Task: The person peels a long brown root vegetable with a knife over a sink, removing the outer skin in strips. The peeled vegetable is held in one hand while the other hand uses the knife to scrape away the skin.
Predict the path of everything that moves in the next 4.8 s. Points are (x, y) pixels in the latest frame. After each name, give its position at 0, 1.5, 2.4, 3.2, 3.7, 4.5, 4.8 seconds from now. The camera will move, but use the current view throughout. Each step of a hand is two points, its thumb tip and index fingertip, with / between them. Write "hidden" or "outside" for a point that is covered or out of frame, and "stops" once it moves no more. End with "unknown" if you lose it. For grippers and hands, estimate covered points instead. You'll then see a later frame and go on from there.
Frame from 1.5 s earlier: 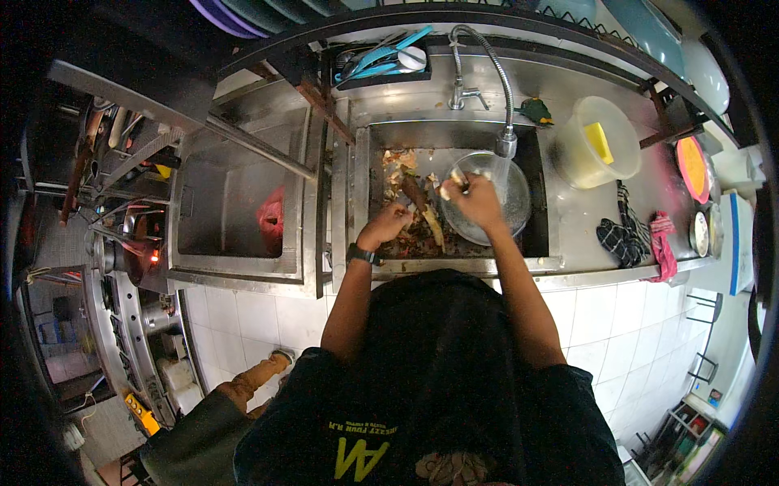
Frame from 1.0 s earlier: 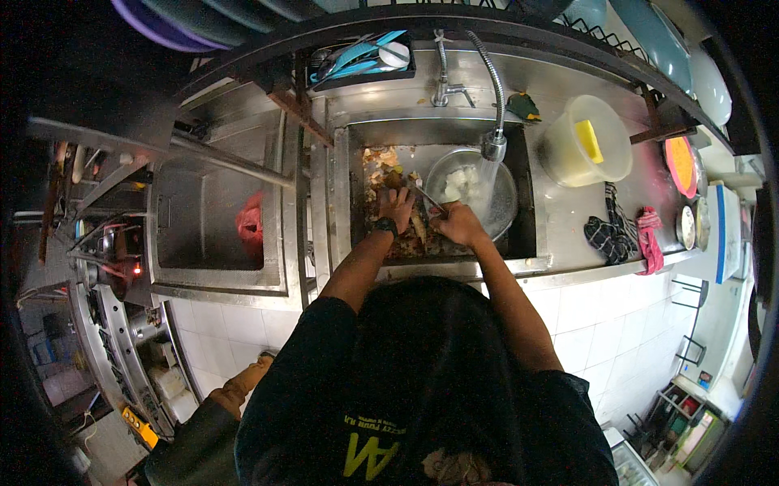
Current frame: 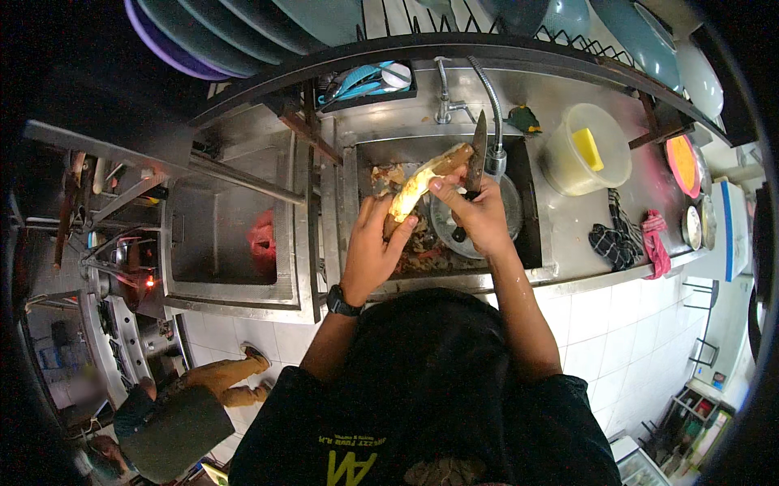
long brown cassava root: (420, 185) (407, 194) (405, 197) (378, 213) (384, 217) (392, 225) (396, 225)
black-handled kitchen knife: (477, 158) (454, 169) (458, 176) (427, 168) (425, 158) (435, 162) (430, 172)
left hand: (413, 220)/(395, 198) (408, 227)/(393, 212) (409, 223)/(395, 214) (372, 220)/(382, 211) (390, 228)/(380, 223) (390, 230)/(402, 228) (404, 238)/(390, 242)
right hand: (433, 187)/(436, 179) (420, 197)/(413, 193) (419, 204)/(413, 200) (390, 200)/(392, 186) (404, 197)/(408, 194) (410, 194)/(426, 153) (426, 201)/(442, 131)

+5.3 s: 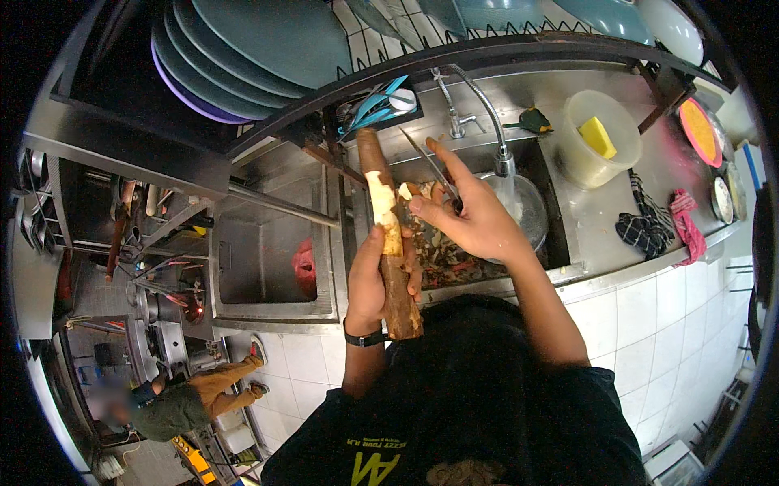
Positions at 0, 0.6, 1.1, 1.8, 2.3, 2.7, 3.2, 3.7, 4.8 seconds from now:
long brown cassava root: (389, 231) (352, 227) (385, 220) (398, 222) (391, 225) (401, 229) (394, 237) (398, 243) (399, 244)
black-handled kitchen knife: (436, 173) (401, 198) (398, 204) (428, 165) (421, 173) (421, 171) (421, 174) (391, 195) (406, 178)
left hand: (371, 226)/(407, 233) (337, 229)/(366, 208) (375, 234)/(374, 202) (385, 236)/(390, 207) (377, 235)/(384, 209) (387, 231)/(401, 214) (368, 230)/(408, 225) (383, 229)/(408, 227) (378, 232)/(409, 229)
right hand: (418, 212)/(437, 147) (429, 214)/(429, 174) (387, 229)/(394, 202) (407, 207)/(405, 199) (399, 215)/(406, 200) (406, 212)/(408, 195) (400, 214)/(405, 202) (403, 225)/(416, 204) (399, 229)/(401, 212)

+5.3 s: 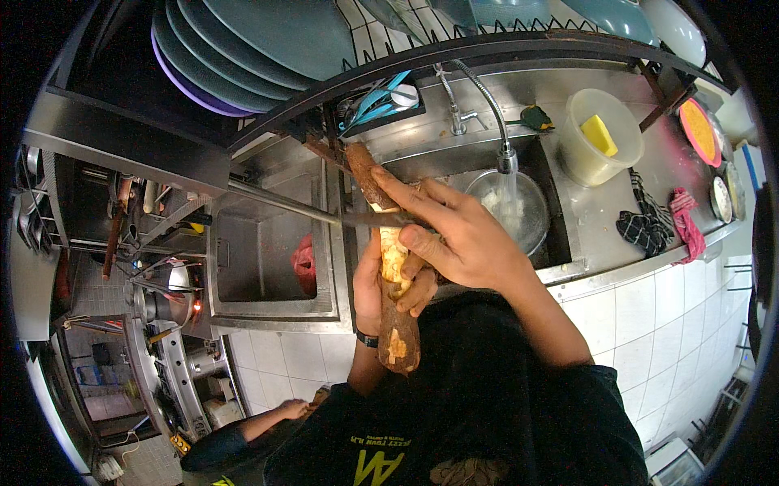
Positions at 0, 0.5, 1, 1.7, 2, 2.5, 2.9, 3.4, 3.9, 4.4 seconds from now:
long brown cassava root: (392, 253) (395, 257) (396, 255) (404, 258) (403, 256) (410, 259) (417, 260) (405, 255) (407, 271) (340, 271)
black-handled kitchen knife: (392, 220) (404, 240) (398, 220) (411, 232) (402, 207) (426, 228) (427, 234) (393, 214) (393, 169) hidden
left hand: (362, 233)/(410, 239) (368, 237)/(414, 246) (371, 236)/(416, 245) (386, 237)/(424, 246) (390, 230)/(422, 246) (393, 237)/(430, 255) (391, 240)/(437, 256) (373, 230)/(421, 257) (382, 244)/(419, 259) (317, 256)/(349, 259)
right hand: (400, 239)/(391, 172) (411, 254)/(403, 173) (406, 233)/(401, 183) (420, 246)/(409, 186) (414, 226)/(410, 191) (434, 248)/(423, 185) (430, 250)/(416, 193) (399, 229)/(398, 199) (399, 181)/(404, 166) (440, 266)/(456, 257)

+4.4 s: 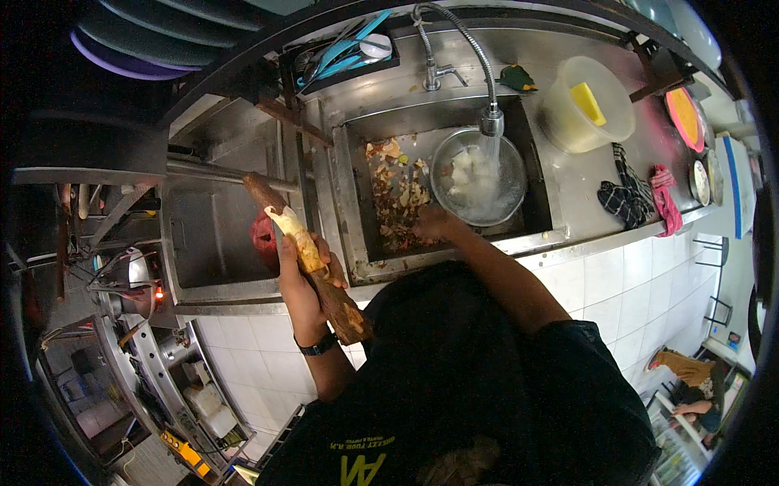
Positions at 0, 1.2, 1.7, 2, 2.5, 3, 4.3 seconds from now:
long brown cassava root: (307, 255) (333, 225) (339, 252) (336, 237) (399, 232) (427, 238) (384, 235)
black-handled kitchen knife: hidden (383, 194) (385, 196) (386, 199) (390, 208) (414, 181) (378, 100)
left hand: (279, 240)/(316, 240) (312, 209)/(339, 217) (322, 236)/(339, 243) (314, 224)/(335, 224) (381, 216)/(408, 212) (415, 217)/(443, 217) (362, 207)/(403, 202)
right hand: (410, 231)/(426, 220) (386, 212)/(394, 188) (450, 226)/(452, 213) (437, 206)/(438, 170) (419, 221)/(407, 156) (434, 210)/(437, 132) (408, 120)/(386, 127)

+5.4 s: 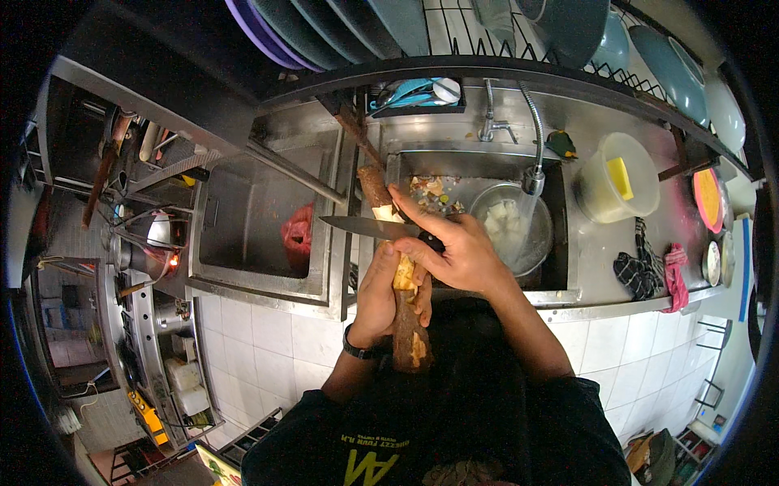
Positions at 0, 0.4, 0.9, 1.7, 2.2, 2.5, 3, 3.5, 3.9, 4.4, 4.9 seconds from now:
long brown cassava root: (402, 265) (408, 265) (409, 265) (410, 266) (413, 269) (430, 272) (427, 269) (428, 272) (420, 270) (426, 272) (430, 274)
black-handled kitchen knife: (383, 230) (384, 217) (395, 180) (398, 233) (400, 236) (420, 197) (416, 232) (426, 196) (412, 239) (413, 221) (424, 185)
left hand: (382, 240)/(416, 262) (389, 241)/(416, 248) (385, 236)/(422, 248) (377, 244)/(411, 233) (389, 244)/(420, 243) (408, 243)/(449, 252) (405, 240)/(441, 261) (405, 237)/(446, 249) (402, 243)/(432, 251) (412, 241)/(435, 245) (413, 246)/(447, 253)
right hand: (398, 248)/(396, 189) (396, 237)/(397, 195) (413, 214)/(403, 195) (418, 256)/(410, 213) (419, 255)/(417, 214) (442, 227)/(428, 198) (433, 254)/(429, 209) (453, 221)/(441, 236) (433, 258)/(429, 207) (429, 242)/(427, 203) (450, 210)/(430, 227)

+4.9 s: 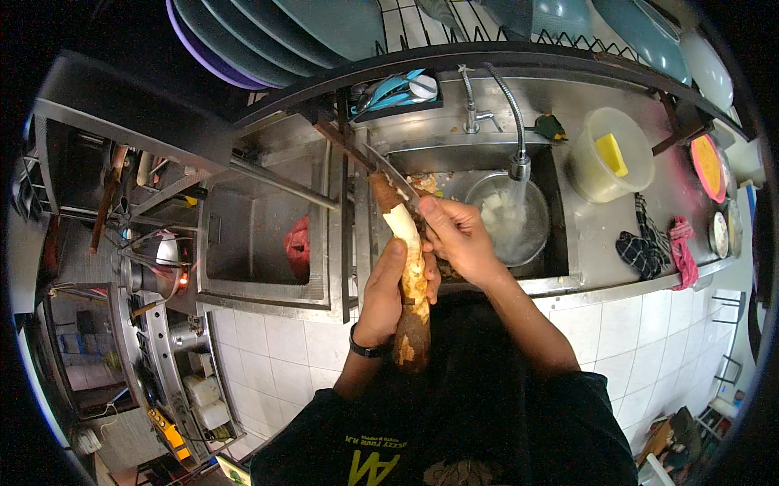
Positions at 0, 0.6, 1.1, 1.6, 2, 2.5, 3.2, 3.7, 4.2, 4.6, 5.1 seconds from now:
long brown cassava root: (413, 267) (406, 271) (411, 273) (411, 273) (419, 269) (408, 268) (427, 277) (427, 281) (427, 281) (429, 276) (420, 282)
black-handled kitchen knife: (398, 181) (400, 237) (404, 232) (391, 213) (408, 161) (392, 218) (417, 182) (425, 232) (417, 216) (412, 170) (412, 224)
left hand: (393, 241)/(429, 245) (407, 250)/(424, 257) (417, 252)/(428, 256) (420, 246)/(426, 242) (427, 248)/(434, 250) (403, 246)/(428, 237) (428, 266)/(450, 268) (431, 271)/(450, 276) (435, 264)/(447, 265) (439, 260)/(445, 258) (415, 268)/(442, 281)
right hand: (424, 202)/(409, 222) (419, 256)/(407, 200) (420, 251)/(414, 198) (411, 230)/(407, 197) (428, 191)/(422, 166) (412, 242)/(403, 192) (441, 217)/(434, 173) (442, 250)/(438, 189) (433, 232)/(433, 191) (432, 192)/(430, 167) (435, 244)/(432, 179)

